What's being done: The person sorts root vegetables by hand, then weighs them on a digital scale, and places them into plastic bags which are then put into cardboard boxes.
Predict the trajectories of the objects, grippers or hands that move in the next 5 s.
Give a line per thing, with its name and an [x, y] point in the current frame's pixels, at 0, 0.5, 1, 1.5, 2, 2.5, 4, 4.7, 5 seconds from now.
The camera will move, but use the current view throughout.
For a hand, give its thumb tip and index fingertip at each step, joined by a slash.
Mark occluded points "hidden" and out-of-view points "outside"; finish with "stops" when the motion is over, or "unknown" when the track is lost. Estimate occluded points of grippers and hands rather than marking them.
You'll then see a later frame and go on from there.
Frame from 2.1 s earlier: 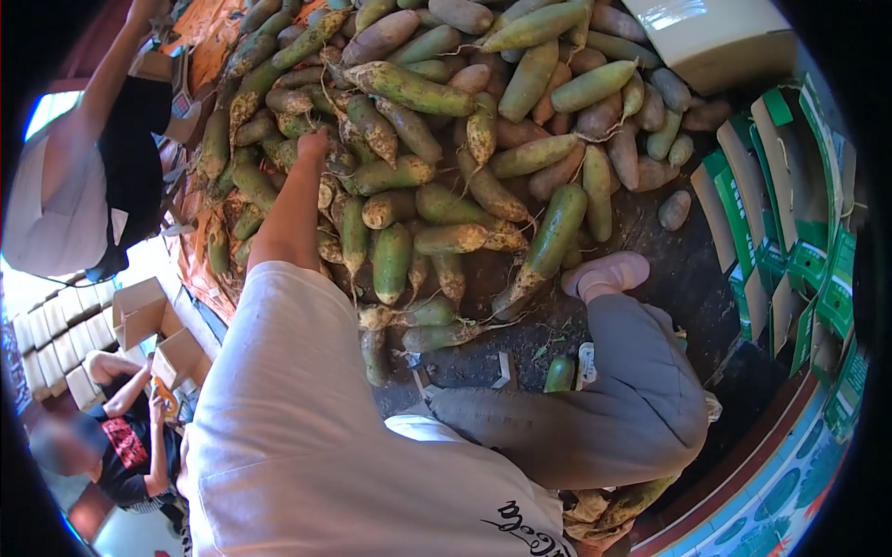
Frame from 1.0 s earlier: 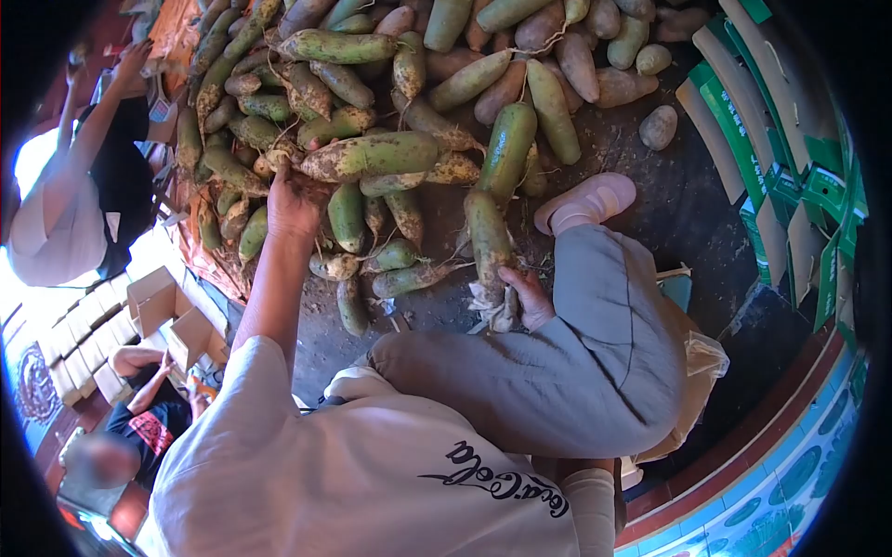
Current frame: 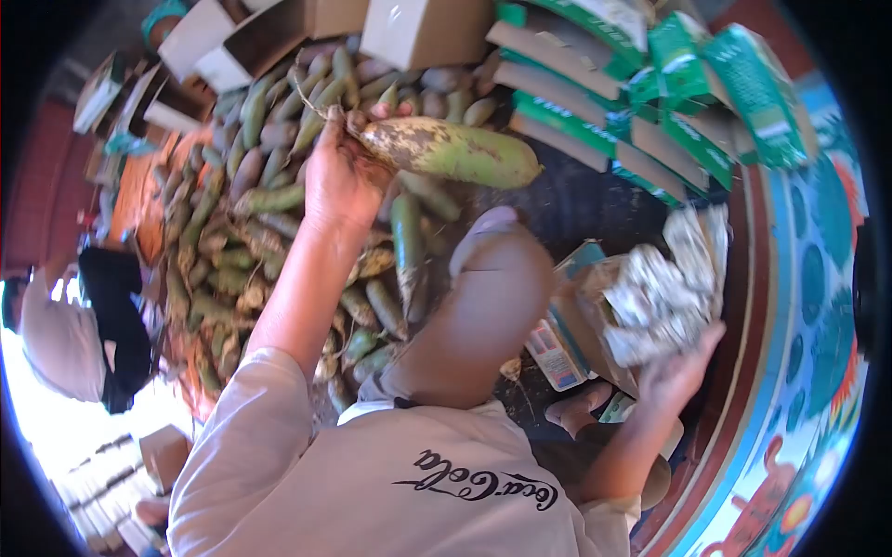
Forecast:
large green radish with long root: [449, 152] [560, 244] [557, 251] [561, 283] [546, 311] [529, 309] [560, 299] [617, 326] [619, 295]
dirty wiping rag: [666, 290] [624, 299] [611, 382] [600, 401] [593, 429] [571, 427] [581, 424] [567, 424] [560, 428]
left hand: [331, 115]/[357, 125] [547, 132]/[546, 172] [549, 158]/[550, 186] [596, 197]/[603, 223] [579, 235]/[592, 262] [574, 238]/[574, 265] [613, 265]/[615, 294] [706, 324]/[687, 349] [663, 364]/[654, 356]
right hand: [705, 326]/[686, 289] [648, 260]/[630, 255] [611, 364]/[610, 345] [619, 384]/[627, 374] [614, 410]/[614, 399] [591, 404]/[593, 399] [601, 405]/[602, 386] [582, 411]/[584, 409] [574, 421]/[575, 420]

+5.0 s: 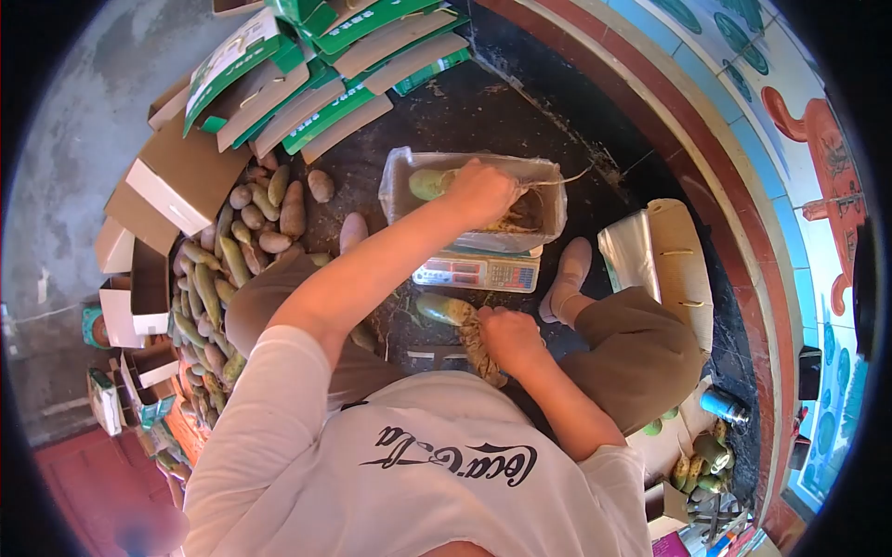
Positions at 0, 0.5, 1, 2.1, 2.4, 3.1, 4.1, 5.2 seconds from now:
large green radish with long root: [439, 184] [477, 195] [466, 192] [466, 192] [466, 192] [453, 195] [362, 238] [393, 211]
dirty wiping rag: [479, 345] [480, 350] [494, 355] [508, 354] [489, 362] [484, 355] [374, 252] [428, 315]
left hand: [512, 191]/[498, 194] [479, 199]/[476, 192] [318, 216]/[321, 212] [361, 208]/[361, 198] [445, 191]/[448, 189] [510, 202]/[508, 203] [290, 156]/[320, 185] [372, 124]/[386, 146]
right hand: [487, 327]/[491, 324] [486, 335]/[489, 326] [488, 342]/[485, 330] [495, 333]/[497, 321] [485, 341]/[487, 333] [497, 334]/[500, 329] [358, 266]/[369, 207] [431, 330]/[431, 304]

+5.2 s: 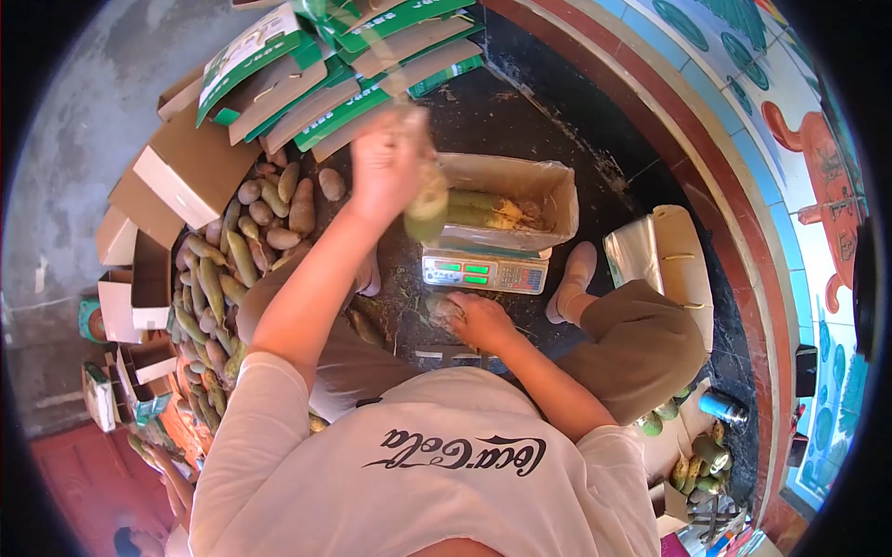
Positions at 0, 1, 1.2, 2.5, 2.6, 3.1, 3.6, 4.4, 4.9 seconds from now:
large green radish with long root: [426, 203] [475, 192] [475, 192] hidden hidden hidden hidden hidden hidden
dirty wiping rag: [443, 312] [477, 341] stops
clear plastic bag: [499, 203] [499, 203] [493, 196] [489, 178] [491, 188] [489, 184] [492, 202] [490, 199] [498, 193]
left hand: [422, 117]/[431, 139] [383, 184]/[405, 205] [397, 169]/[414, 181] [506, 191]/[510, 143] [511, 188]/[515, 156] [492, 146]/[507, 154] [483, 180]/[488, 170] [446, 189]/[445, 193] [509, 193]/[512, 178]
right hand: [450, 326]/[449, 300] [582, 221]/[563, 225] [588, 195]/[581, 195] [506, 166]/[503, 155] [497, 164]/[490, 153] [522, 151]/[518, 142] [500, 168]/[499, 176] [530, 188]/[530, 188] [509, 177]/[506, 168]

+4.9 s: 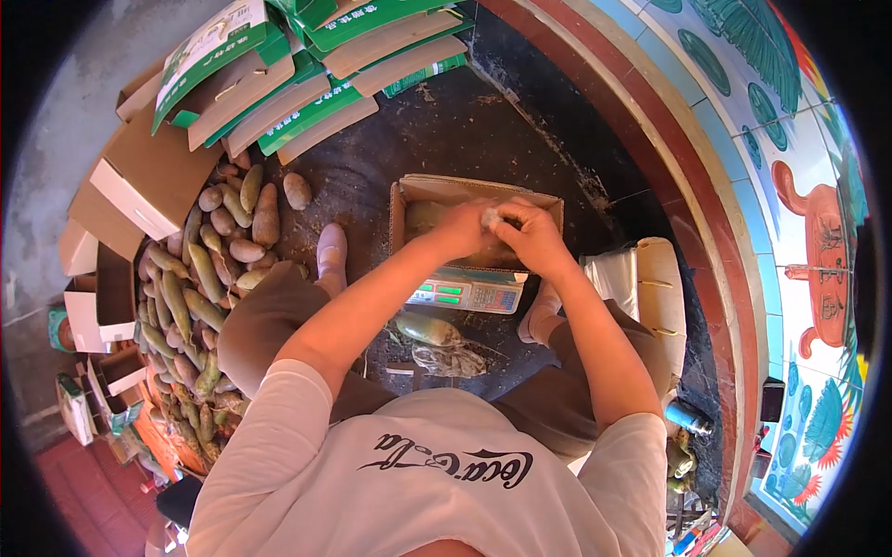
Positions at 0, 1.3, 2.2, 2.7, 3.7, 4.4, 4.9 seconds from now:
open brown cardboard box: [475, 226] [475, 226] [472, 216] [720, 473] [537, 513] [535, 521] hidden
clear plastic bag: [481, 231] [481, 237] [472, 220] [737, 442] [533, 504] hidden hidden
left hand: [493, 230]/[497, 213] [478, 225]/[492, 211] [385, 224]/[374, 224] [741, 385]/[708, 342] [677, 415]/[679, 393] [214, 200]/[234, 177] [219, 266]/[218, 255]
right hand: [498, 222]/[493, 209] [488, 225]/[483, 213] [556, 231]/[562, 222] [765, 491]/[765, 478] [568, 496]/[587, 494] [505, 500]/[511, 495] [531, 492]/[537, 485]

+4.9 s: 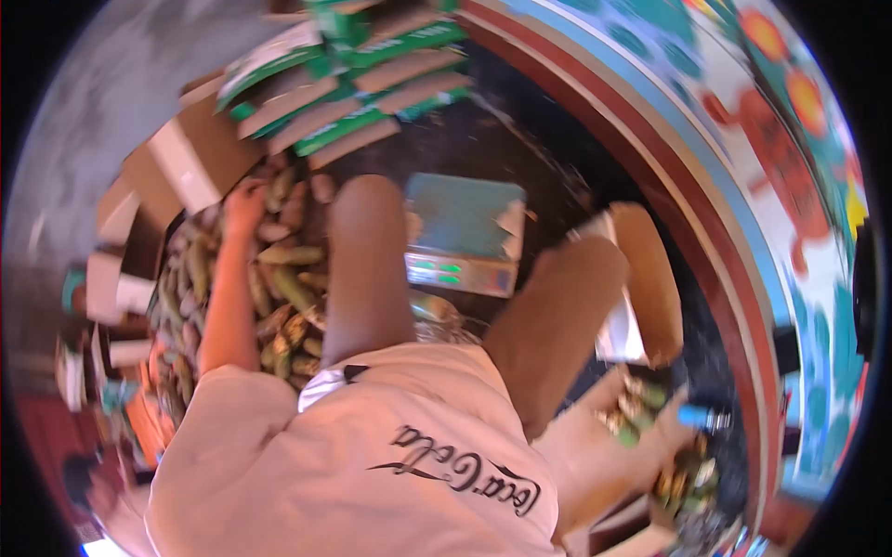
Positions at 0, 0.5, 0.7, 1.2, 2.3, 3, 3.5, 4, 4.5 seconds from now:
left hand: [260, 188]/[261, 183] [237, 251]/[236, 250] [251, 292]/[249, 294] [286, 365]/[277, 361] [210, 349]/[200, 354] [159, 353]/[144, 368] [151, 349]/[139, 366] [186, 346]/[172, 357] [235, 341]/[228, 346]
right hand: [533, 491]/[539, 485] [646, 280]/[655, 278] [550, 195]/[564, 196] [471, 183]/[477, 177] [472, 144]/[481, 149] [482, 115]/[497, 120] [490, 124]/[505, 129] [493, 132]/[501, 133] [498, 142]/[495, 140]

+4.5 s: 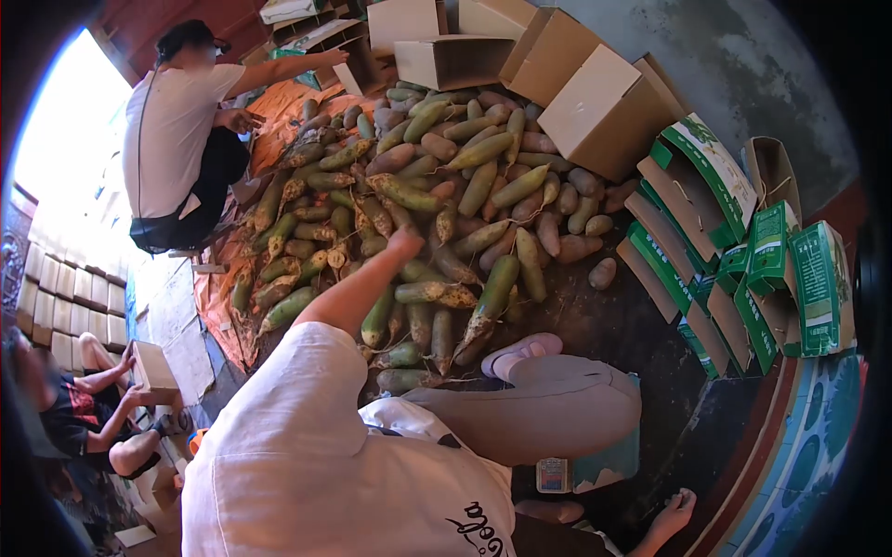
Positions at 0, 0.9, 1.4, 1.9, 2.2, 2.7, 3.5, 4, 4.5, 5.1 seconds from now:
open brown cardboard box: [360, 64] [329, 211] [353, 220] [572, 147] [724, 365] [644, 453] [641, 483] [647, 528] [624, 540] [624, 540]
left hand: [424, 241]/[413, 227] [337, 228]/[301, 201] [334, 228]/[330, 207] [568, 173]/[578, 152] [723, 381]/[733, 378] [627, 458]/[629, 458] [632, 490]/[650, 490] [653, 542]/[665, 539] outside outside
right hand: [681, 496]/[683, 492] [676, 498]/[675, 501] [670, 493]/[669, 496] [665, 506]/[665, 507] [647, 522]/[649, 518] [637, 550]/[639, 548] outside outside outside outside

